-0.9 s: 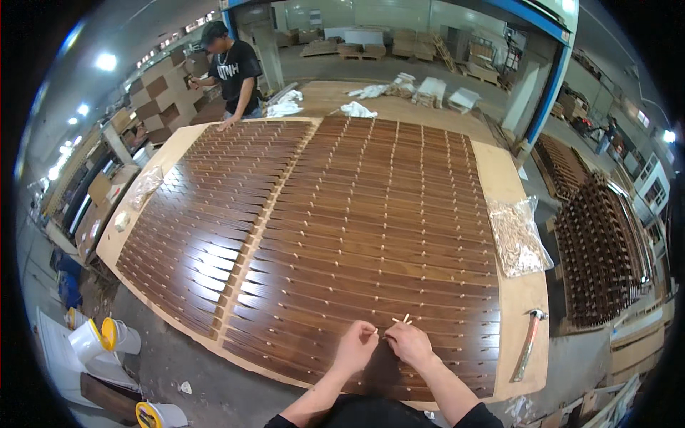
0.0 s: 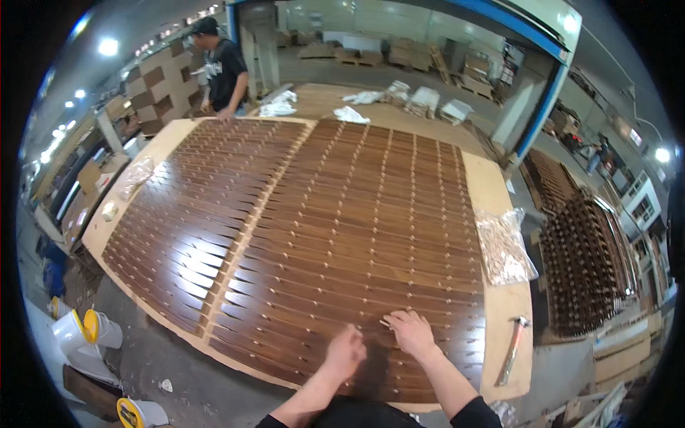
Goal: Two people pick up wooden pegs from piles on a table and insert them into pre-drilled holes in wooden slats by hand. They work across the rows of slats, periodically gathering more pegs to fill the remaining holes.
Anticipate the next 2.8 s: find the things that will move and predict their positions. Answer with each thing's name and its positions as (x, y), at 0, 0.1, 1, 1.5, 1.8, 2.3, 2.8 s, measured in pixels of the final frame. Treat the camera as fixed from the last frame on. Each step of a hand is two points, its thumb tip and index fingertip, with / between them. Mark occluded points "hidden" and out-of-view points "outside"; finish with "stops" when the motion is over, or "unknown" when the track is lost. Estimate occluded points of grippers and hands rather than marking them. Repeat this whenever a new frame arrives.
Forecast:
small bunch of wooden pegs: hidden hidden hidden hidden (379, 357) (345, 361) hidden
wooden peg: hidden hidden (408, 349) (410, 374) (390, 360) hidden hidden
wooden peg: (384, 322) (380, 319) hidden hidden (365, 326) (364, 328) hidden
left hand: (350, 324)/(356, 336) (342, 319)/(348, 332) (376, 328)/(371, 320) (374, 325)/(365, 318) (372, 334)/(383, 351) (345, 344)/(353, 350) (370, 342)/(382, 348)
right hand: (394, 327)/(387, 319) (391, 326)/(385, 320) (407, 349)/(407, 345) (411, 369)/(410, 364) (391, 365)/(394, 358) (366, 331)/(370, 329) (375, 359)/(376, 354)

